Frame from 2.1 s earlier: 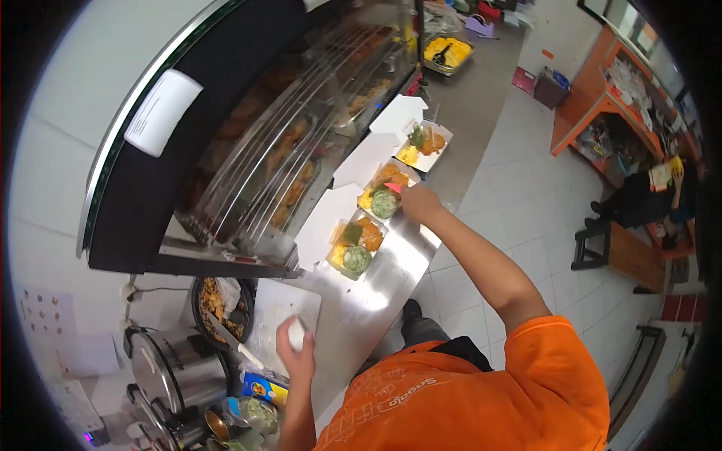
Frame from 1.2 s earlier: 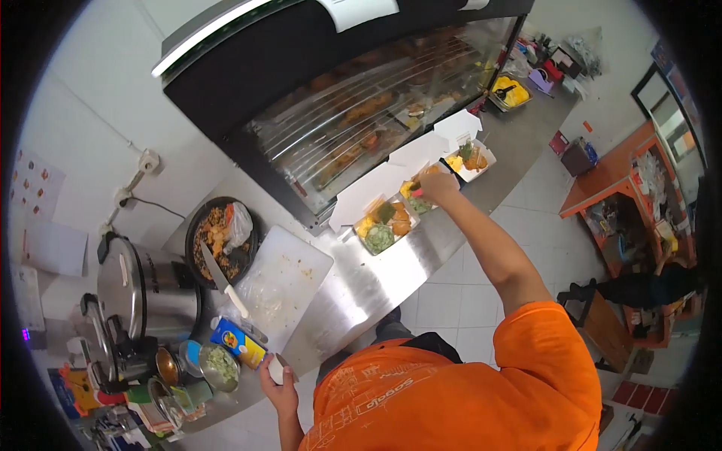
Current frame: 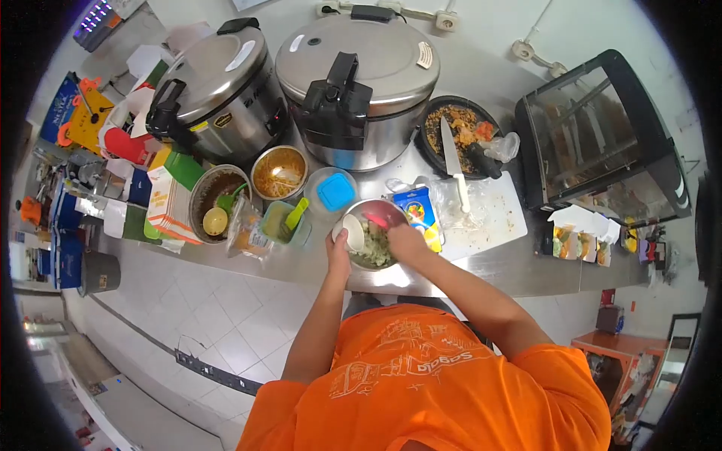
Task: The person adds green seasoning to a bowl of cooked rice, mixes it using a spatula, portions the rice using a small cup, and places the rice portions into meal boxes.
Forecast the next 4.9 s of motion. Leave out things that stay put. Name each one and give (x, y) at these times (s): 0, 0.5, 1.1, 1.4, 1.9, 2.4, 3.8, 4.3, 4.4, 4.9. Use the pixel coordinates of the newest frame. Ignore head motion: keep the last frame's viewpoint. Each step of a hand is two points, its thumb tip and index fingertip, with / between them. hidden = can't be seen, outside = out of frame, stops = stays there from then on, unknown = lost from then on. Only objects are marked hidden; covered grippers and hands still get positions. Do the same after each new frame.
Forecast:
pink rice spatula: (378, 221) (381, 241) (382, 226) (378, 227) (376, 230) (385, 236) (381, 233) (401, 217) (385, 225) (370, 224)
small white cup: (352, 232) (359, 220) (369, 231) (355, 233) (342, 260) (355, 251) (375, 234) (364, 229) (368, 228) (363, 233)
left hand: (344, 226)/(344, 219) (360, 210)/(356, 203) (361, 218)/(368, 213) (337, 217)/(357, 211) (334, 241)/(347, 235) (337, 237)/(355, 225) (371, 218)/(369, 209) (360, 227)/(354, 211) (364, 224)/(355, 211) (370, 224)/(358, 214)
right hand: (392, 231)/(392, 226) (384, 242)/(382, 249) (401, 238)/(400, 234) (404, 232)/(403, 235) (392, 245)/(395, 246) (387, 255)/(387, 235) (390, 260)/(391, 232) (409, 236)/(411, 224) (395, 234)/(391, 224) (374, 240)/(371, 236)

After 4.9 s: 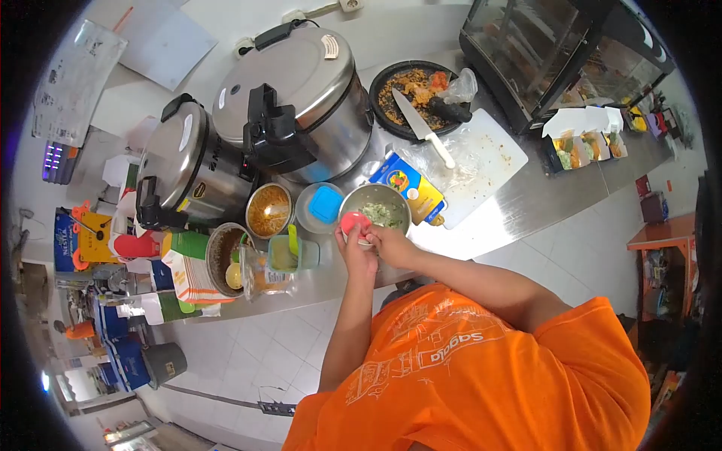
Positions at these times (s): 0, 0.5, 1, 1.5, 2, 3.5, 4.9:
pink rice spatula: (354, 222) (365, 223) (378, 225) (390, 228) (401, 230) stops
small white cup: (357, 232) (360, 232) (357, 225) (542, 165) (627, 143) (395, 209) hidden
left hand: (357, 221)/(345, 217) (362, 223)/(348, 218) (334, 226)/(344, 209) (407, 203)/(413, 186) (518, 186)/(506, 183) (400, 220)/(379, 209) unknown
right hand: (369, 234)/(366, 232) (377, 230)/(376, 228) (373, 211)/(364, 206) (549, 154)/(525, 146) (625, 134)/(619, 133) (556, 257)/(561, 264) (624, 247)/(621, 249)

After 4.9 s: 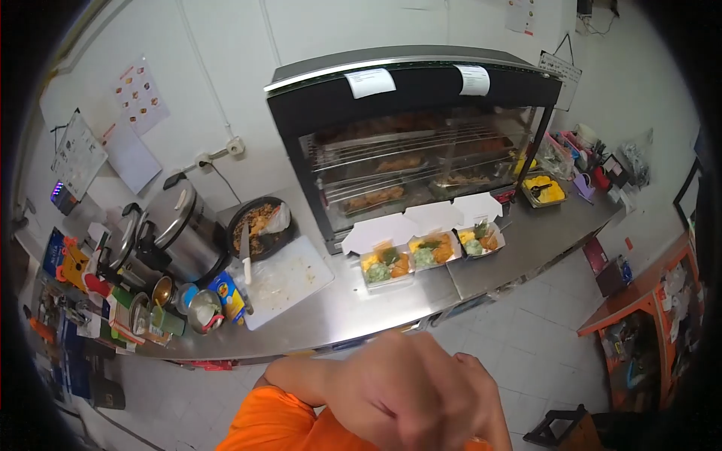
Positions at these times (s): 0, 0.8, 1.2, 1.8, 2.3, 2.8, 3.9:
white meal box: (385, 265) (385, 265) (385, 265) (385, 265) (385, 265) (380, 274) (520, 235)
white meal box: (432, 249) (432, 249) (432, 249) (432, 249) (432, 249) (438, 253) (550, 231)
white meal box: (479, 238) (479, 238) (476, 242) (518, 267) (596, 207) stops
left hand: outside (449, 194)/(457, 194) (510, 164)/(543, 173) (567, 130)/(587, 113) (503, 160)/(496, 165) (357, 268)/(351, 267) (515, 238)/(508, 237)
right hand: (450, 362)/(453, 364) (511, 250)/(512, 250) (493, 234)/(494, 230) (547, 242)/(542, 239) (537, 214)/(535, 211) (465, 250)/(463, 246) (536, 189)/(532, 184)

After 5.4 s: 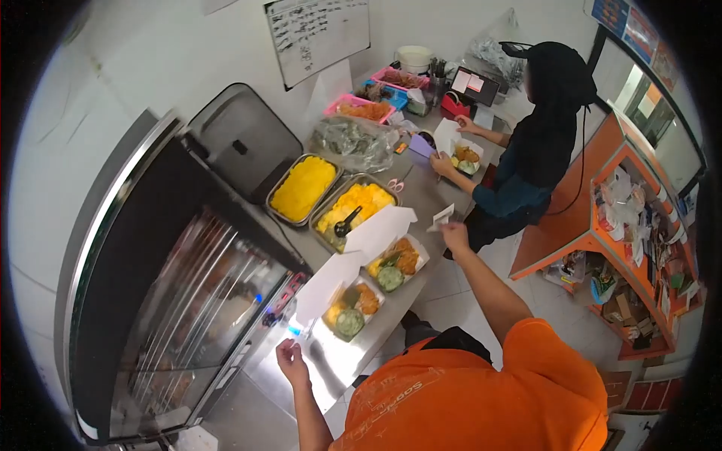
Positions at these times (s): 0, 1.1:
white meal box: (351, 309) (341, 325)
paper order receipt: (441, 218) (440, 174)
left hand: (296, 342)/(291, 338) (344, 361)/(334, 356)
right hand: (438, 221)/(443, 224) (403, 280)/(398, 272)

